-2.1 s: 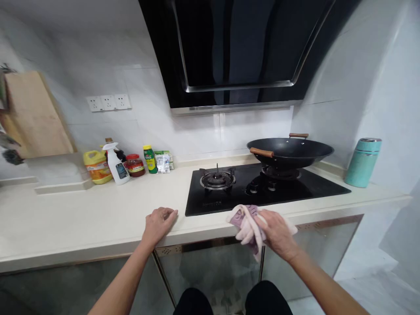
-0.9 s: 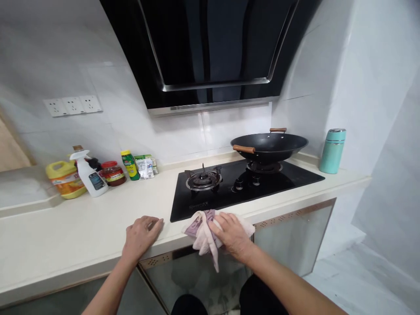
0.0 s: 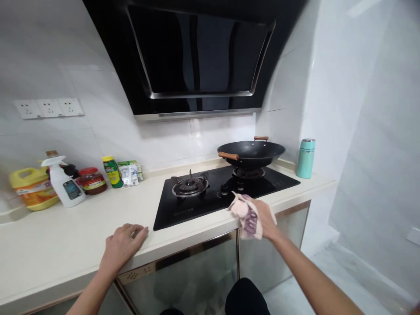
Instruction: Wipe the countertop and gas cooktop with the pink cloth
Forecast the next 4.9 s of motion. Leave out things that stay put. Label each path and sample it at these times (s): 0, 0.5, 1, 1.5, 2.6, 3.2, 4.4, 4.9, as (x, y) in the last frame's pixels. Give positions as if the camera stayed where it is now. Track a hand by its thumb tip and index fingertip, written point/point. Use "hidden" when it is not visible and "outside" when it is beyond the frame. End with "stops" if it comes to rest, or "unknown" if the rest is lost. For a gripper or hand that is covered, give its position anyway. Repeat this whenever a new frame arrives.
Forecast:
pink and purple cloth: (249, 216) (178, 227) (232, 211) (265, 192) (226, 204) hidden (238, 200) (260, 187)
right hand: (243, 216)/(244, 199) (171, 218)/(171, 213) (235, 203)/(230, 194) (258, 186)/(257, 182) (233, 209)/(221, 203) unknown

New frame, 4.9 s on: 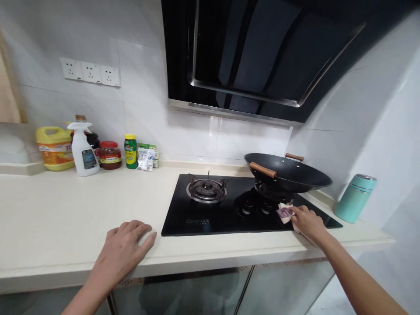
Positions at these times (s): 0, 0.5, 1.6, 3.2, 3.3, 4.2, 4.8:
pink and purple cloth: (289, 214) hidden (262, 223) (230, 209) (231, 212) (168, 248) (262, 238)
left hand: (153, 234)/(151, 235) (153, 232)/(151, 234) (152, 234)/(150, 235) (151, 233)/(150, 233) (151, 234)/(150, 233) (140, 220)/(142, 223) (147, 224)/(144, 227)

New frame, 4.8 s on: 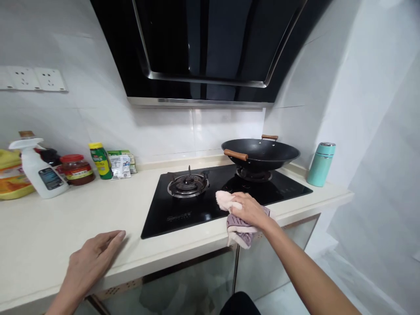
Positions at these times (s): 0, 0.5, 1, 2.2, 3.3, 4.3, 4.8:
pink and purple cloth: (241, 220) (305, 214) hidden (213, 193) (208, 218) (136, 252) (163, 245)
left hand: (123, 234)/(123, 237) (123, 238)/(125, 238) (126, 239)/(128, 239) (125, 240)/(127, 240) (123, 241)/(126, 239) (118, 237)/(122, 231) (127, 240)/(131, 232)
right hand: (232, 209)/(228, 205) (292, 201)/(293, 200) unknown

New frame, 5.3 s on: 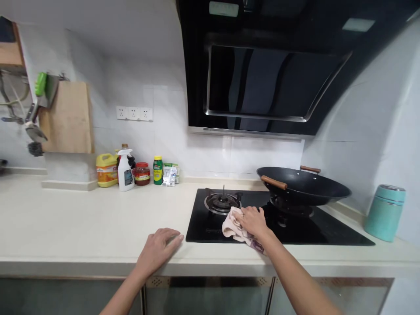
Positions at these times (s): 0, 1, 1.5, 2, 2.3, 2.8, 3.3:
pink and purple cloth: (240, 227) (209, 256) (233, 261) (282, 263) (230, 265) (142, 255) (218, 263)
left hand: (181, 236)/(181, 237) (199, 248)/(200, 237) (244, 271)/(237, 239) (301, 283)/(292, 254) (240, 280)/(234, 248) (146, 241)/(142, 231) (223, 262)/(219, 246)
right hand: (235, 213)/(240, 214) (221, 234)/(218, 225) (287, 237)/(286, 235) (293, 243)/(287, 239) (290, 239)/(287, 238) stops

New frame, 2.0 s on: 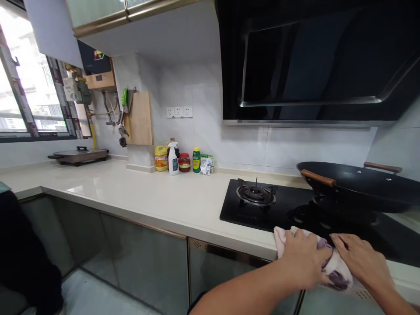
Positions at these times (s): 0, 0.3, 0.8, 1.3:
pink and purple cloth: (318, 258) (259, 244) (187, 220) (247, 239)
left hand: (341, 282)/(333, 253) (268, 258)/(263, 231) (190, 211)/(187, 204) (252, 240)/(249, 226)

